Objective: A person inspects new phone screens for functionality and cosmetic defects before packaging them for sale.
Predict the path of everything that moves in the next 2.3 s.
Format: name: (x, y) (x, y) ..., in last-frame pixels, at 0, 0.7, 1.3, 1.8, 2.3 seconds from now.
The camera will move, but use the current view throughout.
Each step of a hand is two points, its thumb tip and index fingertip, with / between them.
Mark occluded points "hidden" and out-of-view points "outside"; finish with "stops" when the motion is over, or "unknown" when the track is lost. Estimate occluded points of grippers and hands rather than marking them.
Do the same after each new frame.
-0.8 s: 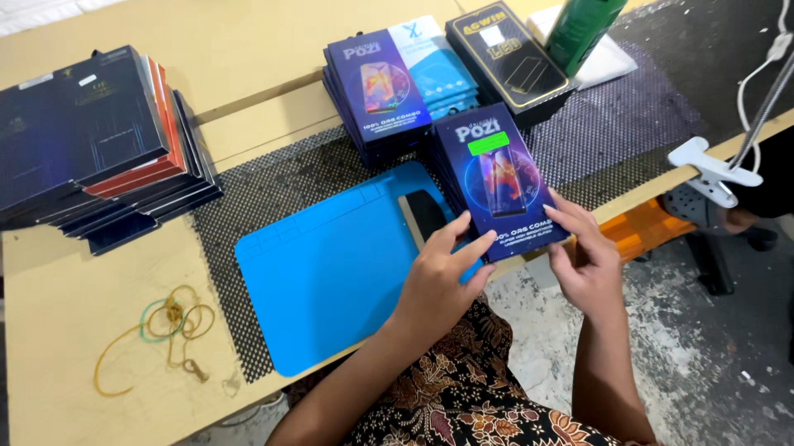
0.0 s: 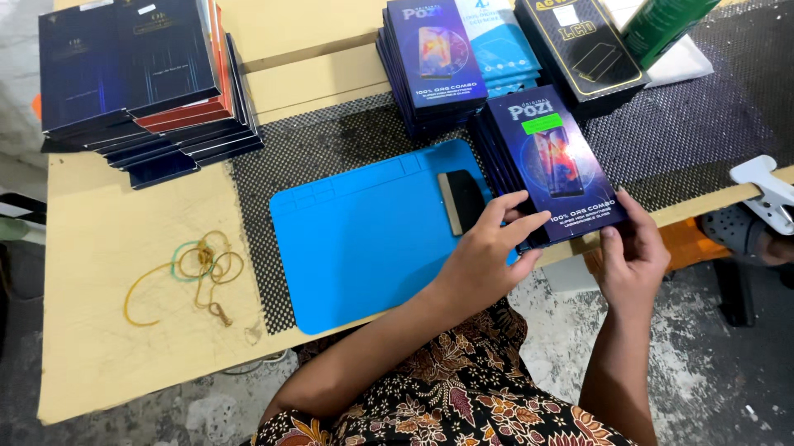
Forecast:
left hand: (536, 251)/(545, 216) (536, 252)/(536, 204) (523, 271)/(532, 234) (464, 288)/(473, 276) (324, 259)/(326, 248)
right hand: (611, 226)/(622, 195) (607, 226)/(624, 187) (644, 262)/(649, 221) (548, 265)/(537, 265) (308, 260)/(295, 260)

